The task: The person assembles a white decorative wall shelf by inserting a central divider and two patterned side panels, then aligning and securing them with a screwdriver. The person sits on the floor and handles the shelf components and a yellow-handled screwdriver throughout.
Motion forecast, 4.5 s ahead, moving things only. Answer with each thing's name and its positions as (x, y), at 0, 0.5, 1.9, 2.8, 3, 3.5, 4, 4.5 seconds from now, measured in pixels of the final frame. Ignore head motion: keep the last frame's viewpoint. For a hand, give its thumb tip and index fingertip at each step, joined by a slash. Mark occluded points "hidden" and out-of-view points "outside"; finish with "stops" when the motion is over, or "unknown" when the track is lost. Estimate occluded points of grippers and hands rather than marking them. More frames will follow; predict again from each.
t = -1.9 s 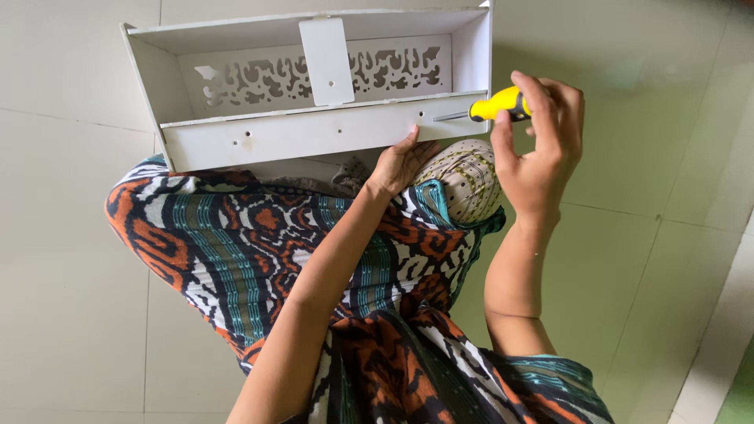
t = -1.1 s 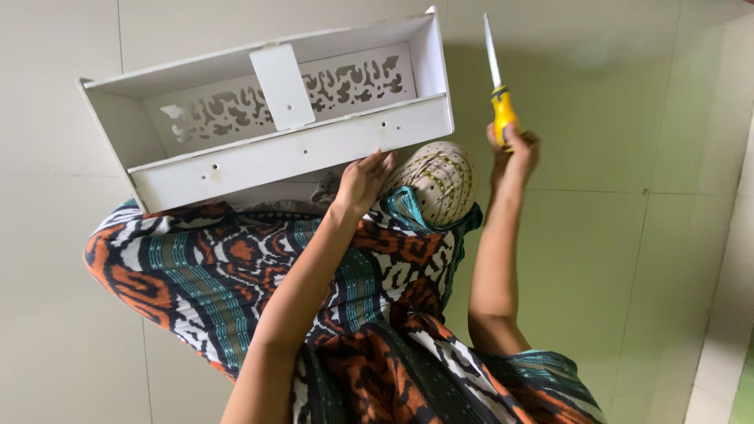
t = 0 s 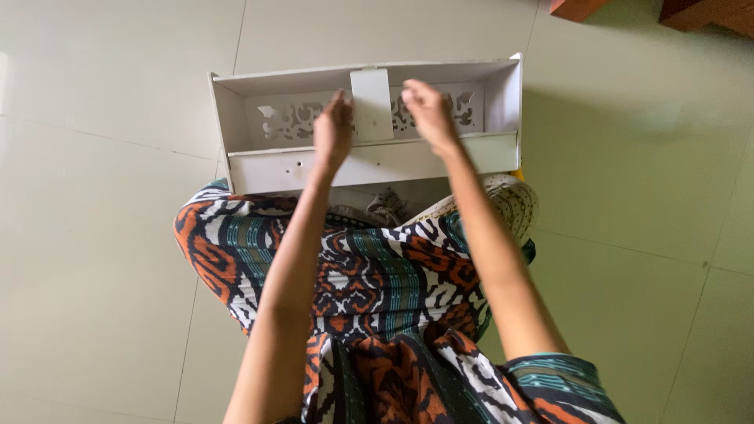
white decorative wall shelf: (370, 127) (370, 127) (370, 127) (335, 119) (317, 116) (302, 110) (303, 109) (296, 106)
small white rectangular divider: (372, 105) (377, 101) (357, 93) stops
left hand: (348, 104)/(343, 90) (363, 103)/(356, 87) (234, 130)/(215, 119) (246, 159)/(246, 151) (245, 156)/(245, 147) (259, 160)/(262, 147) (269, 158)/(270, 143) (259, 148)/(255, 137)
right hand: (406, 93)/(404, 83) (389, 100)/(386, 101) (410, 104)/(410, 106) (266, 154)/(266, 148) (273, 153)/(271, 147) (281, 143)/(285, 138) (266, 140)/(280, 141) (263, 126)/(285, 145)

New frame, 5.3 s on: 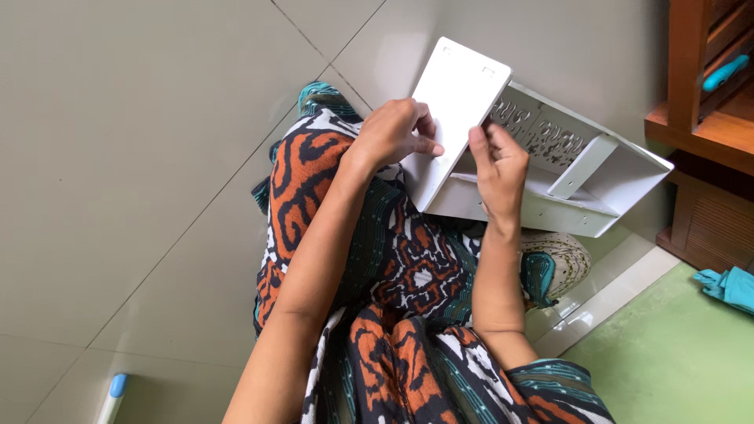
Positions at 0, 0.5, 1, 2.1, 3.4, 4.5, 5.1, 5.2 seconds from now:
white decorative wall shelf: (533, 153) (529, 162) (531, 165) (576, 191) (491, 124) (536, 117) (546, 103) (552, 106)
left hand: (439, 153)/(428, 132) (467, 124)/(483, 79) (475, 152)/(485, 81) (484, 164)/(474, 92) (451, 38)/(471, 6) (578, 67)/(531, 95) (550, 145)/(528, 152) (550, 147)/(526, 155)
right hand: (475, 131)/(465, 138) (501, 101)/(505, 86) (502, 109)/(520, 91) (642, 203)/(657, 196) (602, 176)/(607, 176) (601, 168)/(601, 162) (598, 171)/(623, 163) (599, 185)/(639, 169)

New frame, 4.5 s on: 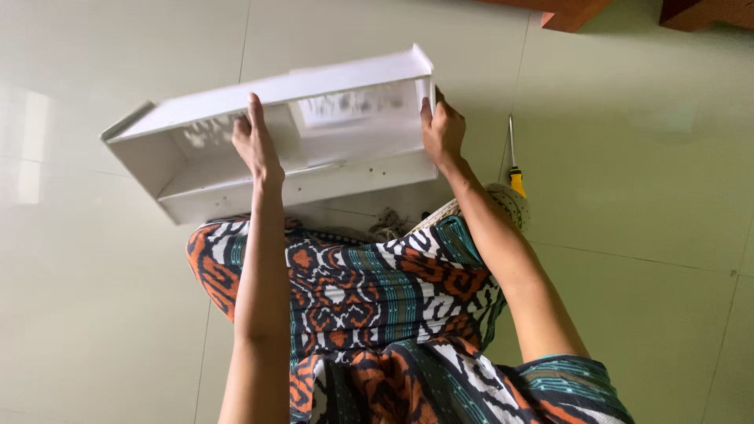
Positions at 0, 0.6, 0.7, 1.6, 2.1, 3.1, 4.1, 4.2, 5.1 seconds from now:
white decorative wall shelf: (283, 139) (284, 125) (282, 124) (293, 127) (287, 131) (288, 132) (283, 107) (290, 110) (292, 125)
small white rectangular divider: (284, 135) (284, 135) (284, 135) (284, 135) (284, 135) hidden hidden hidden (186, 215)
left hand: (252, 100)/(254, 136) (288, 151)/(295, 163) (289, 151)/(296, 167) (300, 153)/(306, 174) (298, 156)/(304, 180) (279, 170)/(273, 161) (240, 129)/(255, 123) (239, 128)/(258, 118) (287, 165)/(288, 151)
right hand: (426, 101)/(428, 95) (439, 102)/(442, 78) (441, 113)/(449, 73) (401, 65)/(400, 51) (442, 87)/(441, 102) (418, 76)/(427, 86) (403, 131)/(404, 137) (406, 132)/(409, 131) (315, 163)/(291, 151)

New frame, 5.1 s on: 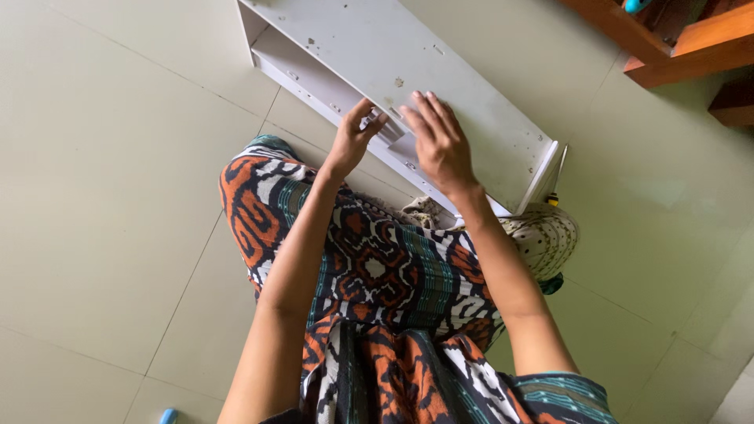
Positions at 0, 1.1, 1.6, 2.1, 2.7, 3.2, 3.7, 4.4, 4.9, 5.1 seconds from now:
small white rectangular divider: (392, 127) (393, 127) (393, 125) (391, 136) (389, 131) (388, 131) (384, 147) (368, 167) (367, 189) (378, 185)
left hand: (385, 119)/(389, 106) (387, 121)/(391, 111) (386, 121)/(390, 114) (375, 124)/(381, 125) (362, 139)/(374, 119) (363, 141)/(375, 118) (360, 132)/(372, 122) (363, 143)/(368, 139) (374, 160)/(378, 162) (376, 155)/(378, 161)
right hand: (418, 128)/(404, 107) (431, 127)/(411, 105) (427, 130)/(410, 105) (391, 151)/(400, 146) (398, 140)/(402, 138) (396, 141)/(402, 138) (400, 163)/(399, 155) (389, 177)/(382, 174) (393, 185)/(379, 174) (402, 189)/(385, 176)

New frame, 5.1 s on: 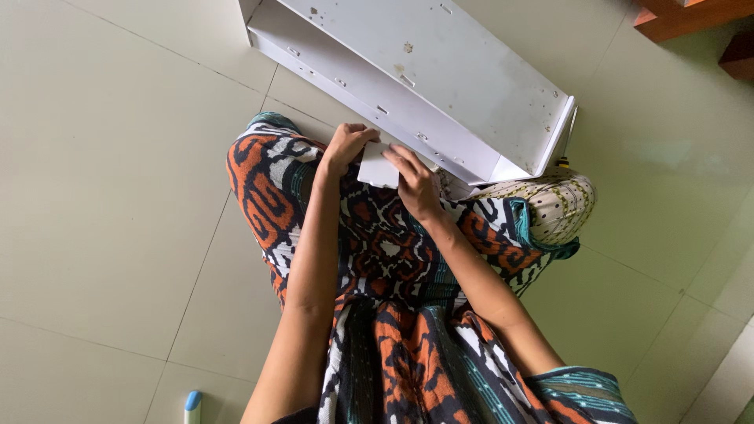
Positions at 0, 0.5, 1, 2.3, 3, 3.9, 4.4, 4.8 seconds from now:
small white rectangular divider: (379, 166) (381, 183) (398, 178) (396, 94) (395, 101) (400, 100) (399, 102) (393, 105)
left hand: (375, 132)/(378, 138) (397, 149)/(405, 130) (388, 131)/(397, 110) (371, 100)/(370, 84) (397, 95)/(381, 73) (395, 82)/(393, 66) (394, 84)/(392, 79) (389, 70)/(387, 75)
right hand: (404, 169)/(386, 155) (411, 176)/(396, 173) (425, 178)/(413, 171) (394, 107)/(400, 113) (417, 117)/(411, 106) (442, 101)/(411, 89) (435, 102)/(417, 96) (430, 105)/(416, 99)

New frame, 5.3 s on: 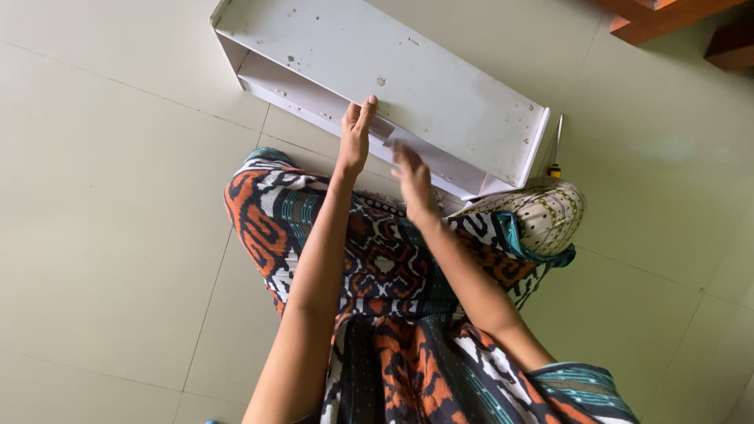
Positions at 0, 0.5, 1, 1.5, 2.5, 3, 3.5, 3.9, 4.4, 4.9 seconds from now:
white decorative wall shelf: (385, 85) (390, 85) (388, 79) (383, 77) (380, 88) (371, 83) (375, 81) (377, 81) (371, 76) (331, 81)
left hand: (371, 98)/(375, 111) (372, 102)/(375, 98) (380, 113)/(377, 105) (366, 97)/(370, 110) (368, 109)/(365, 118) (377, 117)/(342, 114) (401, 120)/(354, 121) (431, 134)/(365, 124) (414, 131)/(356, 117) (350, 134)/(307, 132)
right hand: (398, 149)/(388, 151) (405, 136)/(396, 103) (403, 127)/(397, 104) (391, 60)/(397, 20) (483, 83)/(499, 60) (538, 91)/(526, 99) (534, 95)/(525, 101) (525, 95)/(520, 101) (507, 108)/(506, 112) (443, 149)/(462, 155)

